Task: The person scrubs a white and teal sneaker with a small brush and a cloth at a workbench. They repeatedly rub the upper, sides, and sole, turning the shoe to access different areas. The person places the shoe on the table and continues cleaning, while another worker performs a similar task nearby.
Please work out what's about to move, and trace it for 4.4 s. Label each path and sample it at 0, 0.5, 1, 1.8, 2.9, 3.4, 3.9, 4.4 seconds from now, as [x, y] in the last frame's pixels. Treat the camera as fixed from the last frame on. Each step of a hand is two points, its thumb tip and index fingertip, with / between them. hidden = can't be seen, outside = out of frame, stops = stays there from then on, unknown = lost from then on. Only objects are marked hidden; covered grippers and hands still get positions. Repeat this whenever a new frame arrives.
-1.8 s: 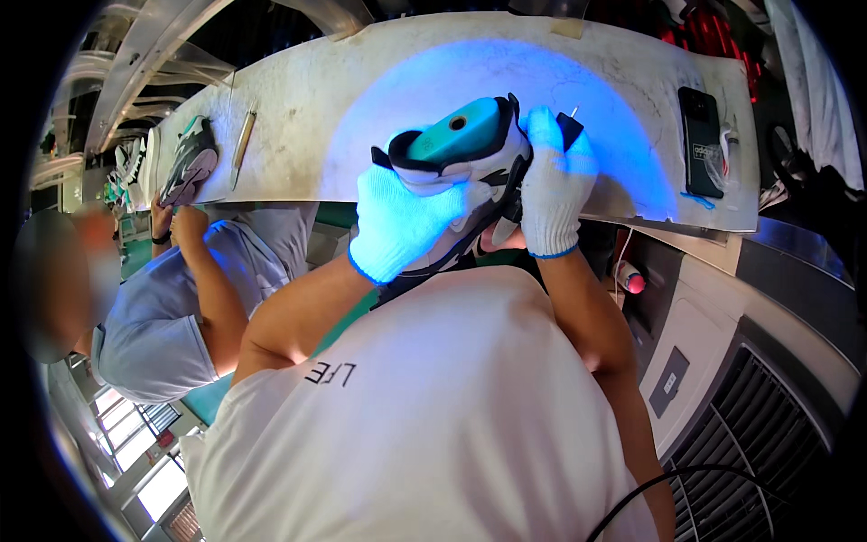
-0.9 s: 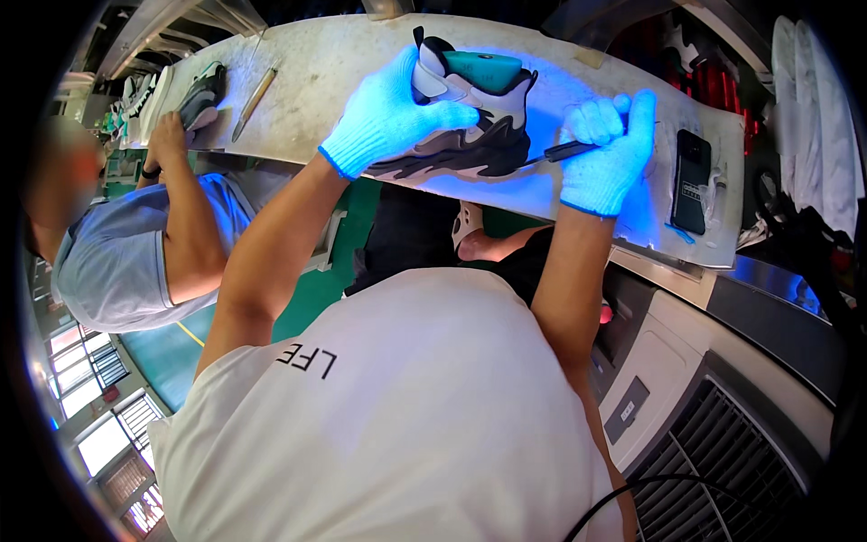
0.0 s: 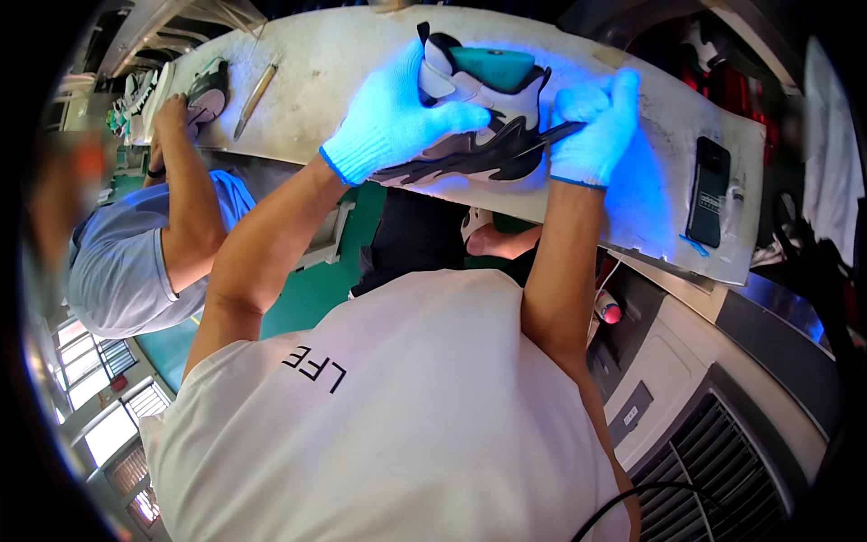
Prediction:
white and black sneaker with teal last: [471, 119] [471, 122] [479, 140] [474, 129] [463, 201] [427, 207] [490, 187] [448, 139]
black-handled knife: [558, 134] [540, 166] [557, 164] [563, 167] [600, 160] [600, 160] [600, 160] [566, 136]
left hand: [475, 119]/[447, 71] [478, 126]/[452, 63] [481, 160]/[467, 112] [478, 136]/[447, 69] [414, 223]/[485, 125] [410, 198]/[449, 135] [461, 221]/[472, 124] [452, 155]/[445, 95]
right hand: [630, 73]/[604, 95] [589, 95]/[563, 105] [562, 103]/[553, 121] [571, 87]/[561, 92] [444, 311]/[525, 202] [440, 310]/[482, 213] [501, 274]/[541, 179] [552, 99]/[557, 103]

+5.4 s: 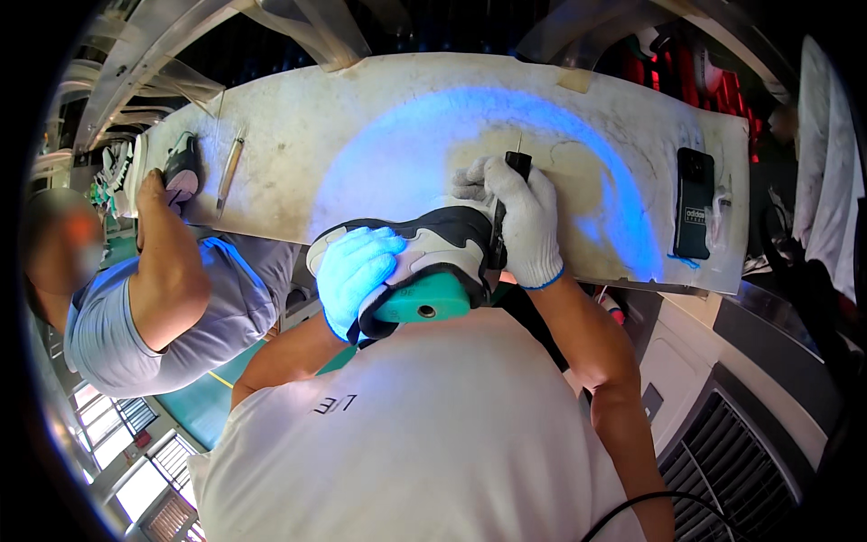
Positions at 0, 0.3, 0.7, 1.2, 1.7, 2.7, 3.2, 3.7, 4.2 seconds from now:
white and black sneaker with teal last: [423, 260] [415, 273] [418, 276] [415, 271] [426, 150] [420, 149] [436, 262] [388, 239] [418, 216]
black-handled knife: [508, 206] [475, 205] [483, 220] [542, 179] [547, 209] [537, 222] [530, 232] stops
left hand: [415, 289]/[396, 259] [412, 294]/[394, 279] [423, 287]/[402, 281] [428, 289]/[397, 257] [417, 210]/[381, 112] [404, 202]/[377, 120] [464, 318]/[379, 228] [439, 317]/[355, 202] [474, 303]/[374, 186]
right hand: [492, 162]/[472, 175] [440, 199]/[448, 208] [434, 198]/[443, 225] [548, 108]/[533, 128] [530, 172]/[545, 176] [497, 184]/[534, 122] [396, 349]/[478, 243] [398, 329]/[436, 228] [442, 291]/[476, 197]

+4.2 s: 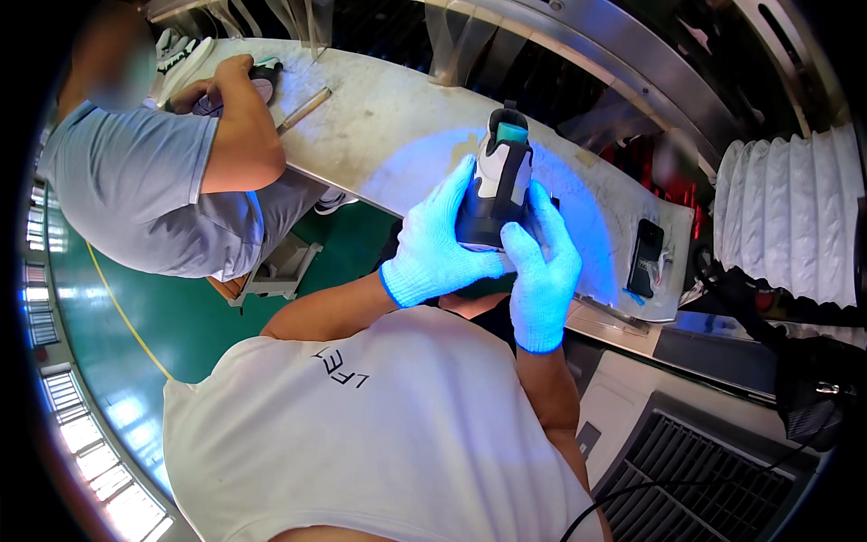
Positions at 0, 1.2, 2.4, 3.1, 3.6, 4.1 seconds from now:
white and black sneaker with teal last: hidden hidden hidden [592, 210] [473, 192] [474, 194]
black-handled knife: [554, 207] [554, 207] [554, 207] [554, 207] [603, 227] [611, 227]
left hand: [510, 256]/[467, 158] [462, 191]/[453, 163] [457, 195]/[456, 172] [504, 202]/[505, 173] [473, 234]/[455, 167] [475, 234]/[458, 171]

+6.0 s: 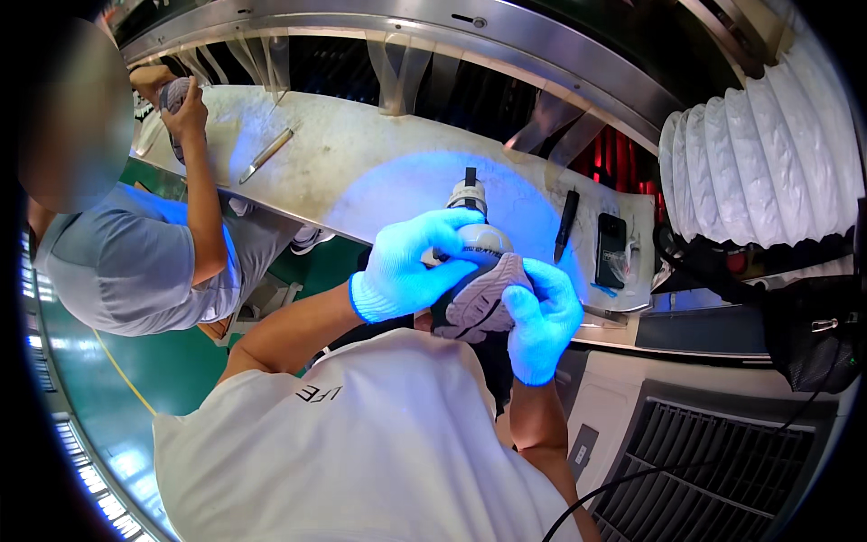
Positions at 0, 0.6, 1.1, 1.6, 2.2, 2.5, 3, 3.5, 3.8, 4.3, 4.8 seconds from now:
white and black sneaker with teal last: [477, 257] [463, 261] [462, 256] [459, 255] [470, 248] [470, 239] [452, 232] [441, 233] [444, 237] [439, 225] [428, 216]
left hand: [474, 271]/[466, 247] [466, 332]/[443, 313] [469, 331]/[443, 319] [435, 326]/[457, 273] [440, 297]/[445, 263] [434, 308]/[443, 263] [406, 285]/[419, 244] [406, 282]/[409, 242] [406, 283]/[418, 244] [407, 276]/[421, 229] [391, 249]/[397, 206]
right hand: [502, 293]/[517, 266] [467, 322]/[493, 310] [474, 326]/[495, 322] [432, 320]/[481, 290] [417, 301]/[477, 248] [422, 289]/[479, 243] [393, 278]/[456, 238] [378, 281]/[433, 231] [389, 301]/[441, 254] [390, 276]/[442, 234] [393, 272]/[441, 228]

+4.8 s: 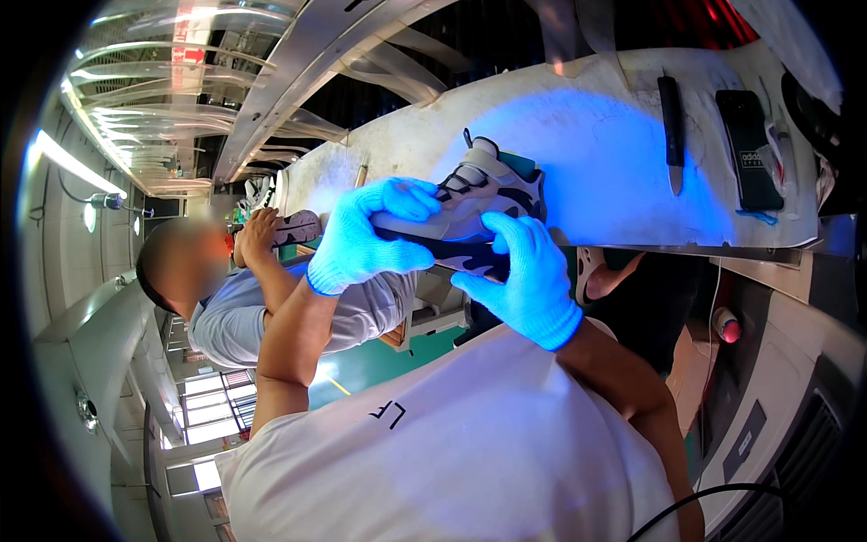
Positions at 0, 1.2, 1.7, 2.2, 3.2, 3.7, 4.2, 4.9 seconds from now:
white and black sneaker with teal last: [467, 210] [466, 198] [482, 207] [473, 207] [579, 234] [551, 261] [441, 274] [486, 271]
left hand: [428, 267]/[418, 221] [472, 222]/[432, 192] [426, 259]/[449, 196] [434, 251]/[445, 179] [477, 319]/[503, 251] [552, 318]/[551, 274] [449, 355]/[426, 321] [509, 371]/[501, 340]
right hand: [461, 278]/[488, 216] [448, 247]/[469, 190] [481, 265]/[505, 206] [472, 258]/[496, 199] [556, 287]/[585, 230] [514, 356]/[617, 194] [417, 347]/[418, 288] [398, 387]/[404, 341]

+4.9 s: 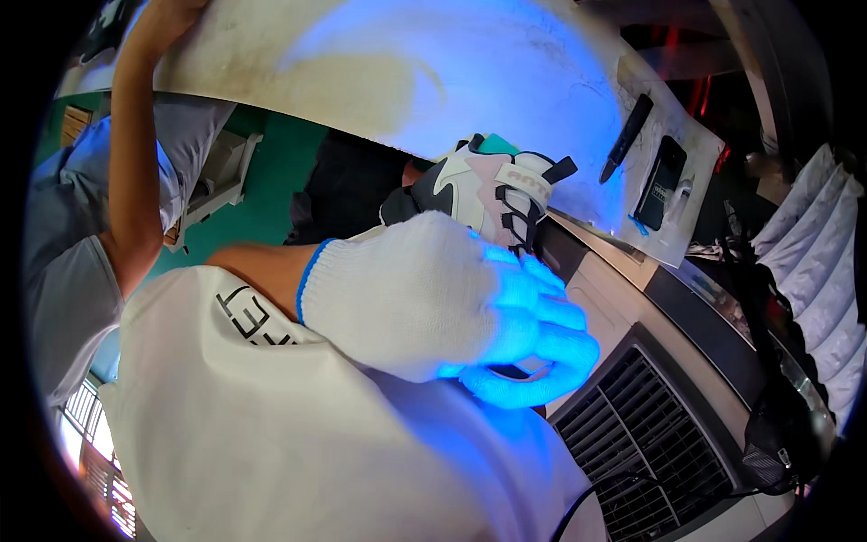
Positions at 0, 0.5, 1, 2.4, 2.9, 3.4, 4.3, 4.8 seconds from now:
white and black sneaker with teal last: [481, 230] [497, 257] [507, 256] [506, 199] [497, 150] [480, 149] stops
left hand: [477, 349]/[484, 321] [491, 340]/[506, 312] [485, 345]/[488, 315] [522, 309]/[565, 255] [441, 201]/[487, 138] [432, 177]/[440, 150] [472, 189]/[489, 152] [468, 86]/[495, 52]
right hand: [377, 425]/[412, 376] [473, 390]/[503, 348] [490, 367]/[517, 334] [505, 346]/[538, 335] [495, 226]/[540, 177] [502, 222]/[539, 172] [502, 214]/[547, 146] [575, 156]/[592, 137]

